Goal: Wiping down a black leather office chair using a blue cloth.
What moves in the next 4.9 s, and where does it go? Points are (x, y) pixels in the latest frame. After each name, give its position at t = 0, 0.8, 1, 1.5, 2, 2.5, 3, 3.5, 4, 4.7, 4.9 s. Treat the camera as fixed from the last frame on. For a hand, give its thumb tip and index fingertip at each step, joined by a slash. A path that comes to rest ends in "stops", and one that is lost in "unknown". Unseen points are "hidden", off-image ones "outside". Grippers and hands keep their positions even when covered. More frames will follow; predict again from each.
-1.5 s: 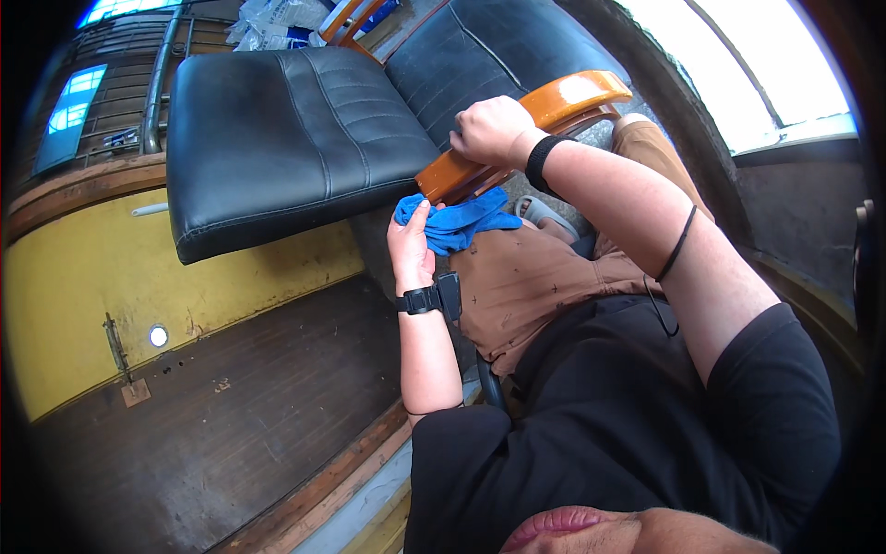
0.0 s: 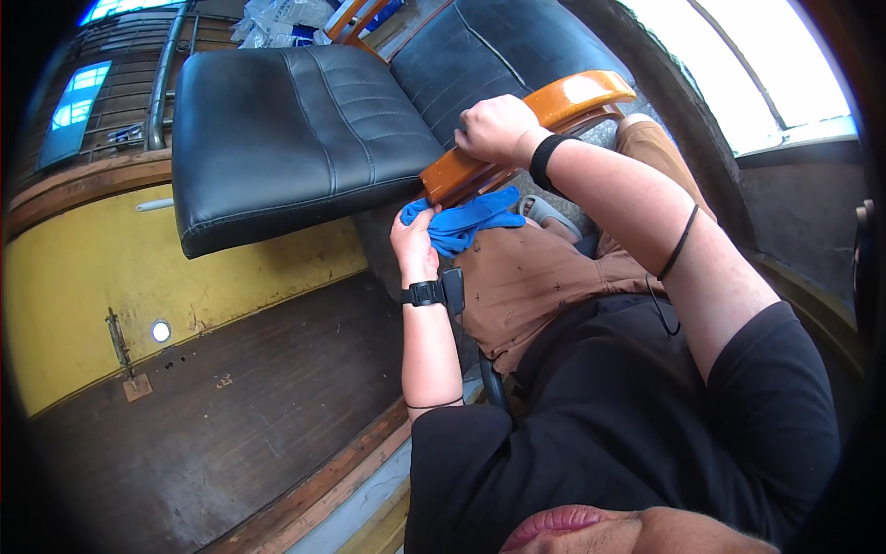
left hand: (429, 205)/(423, 199) (422, 204)/(420, 200) (428, 202)/(424, 198) (429, 206)/(426, 202) (426, 204)/(422, 201) (430, 200)/(425, 198) (421, 202)/(421, 200) (424, 191)/(421, 194) (419, 185)/(412, 184) (423, 188)/(427, 178) (404, 197)/(401, 184)

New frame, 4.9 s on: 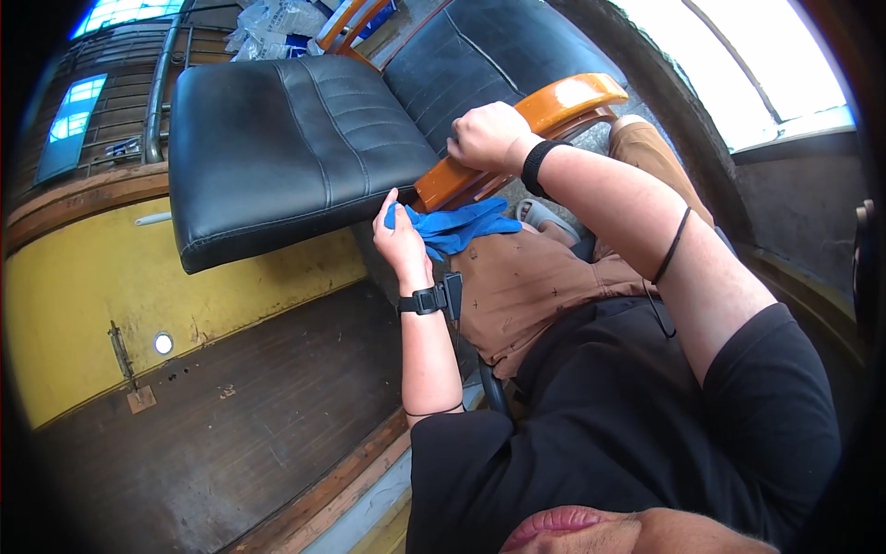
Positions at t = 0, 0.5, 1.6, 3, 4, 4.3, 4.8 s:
left hand: (401, 205)/(397, 192) (411, 187)/(406, 179) (412, 189)/(409, 181) (406, 187)/(401, 184) (412, 192)/(407, 188) (411, 187)/(407, 183) (411, 188)/(411, 181)

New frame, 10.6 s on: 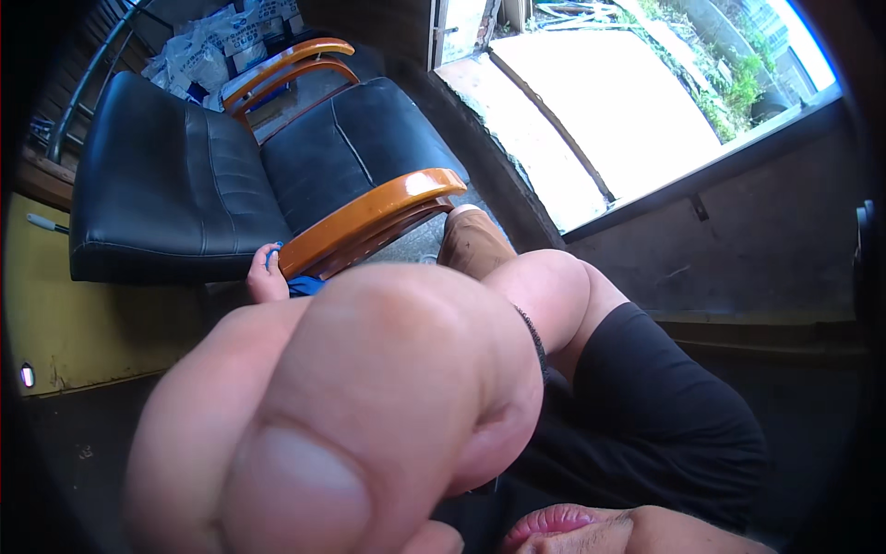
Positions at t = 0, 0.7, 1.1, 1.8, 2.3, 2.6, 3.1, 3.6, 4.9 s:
blue cloth: (303, 285) (320, 284) stops
left hand: (271, 252)/(274, 247) (283, 236)/(284, 230) (285, 234)/(286, 230) (289, 238)/(288, 233) (284, 239)/(287, 234) (283, 241)/(288, 236) stops
right hand: (265, 392)/(361, 526) (297, 446)/(366, 513) (359, 398)/(416, 459) (325, 205)/(333, 187) (332, 220)/(352, 209) (331, 220)/(354, 210) (329, 221)/(351, 211) stops

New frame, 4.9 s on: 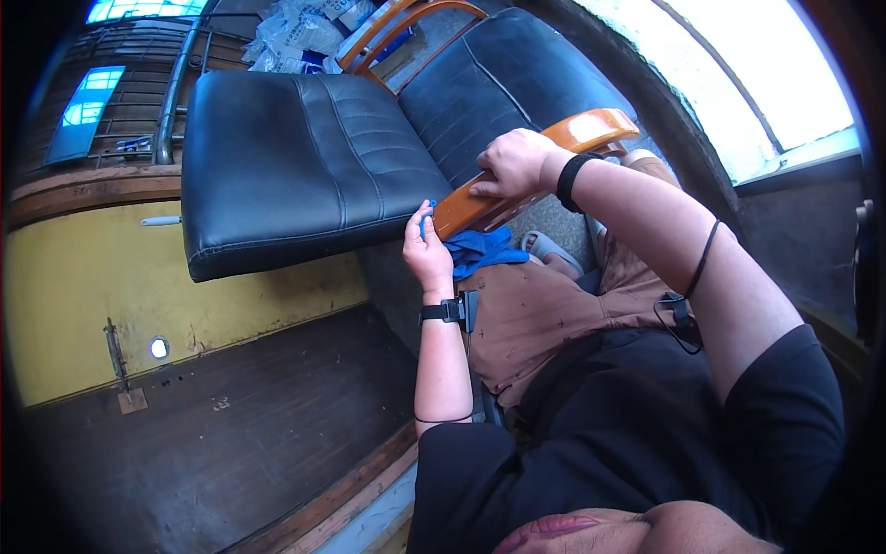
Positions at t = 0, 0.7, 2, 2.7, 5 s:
left hand: (428, 216)/(430, 210) (427, 216)/(426, 207) (406, 218)/(409, 209) (434, 224)/(431, 212) (432, 222)/(437, 211)

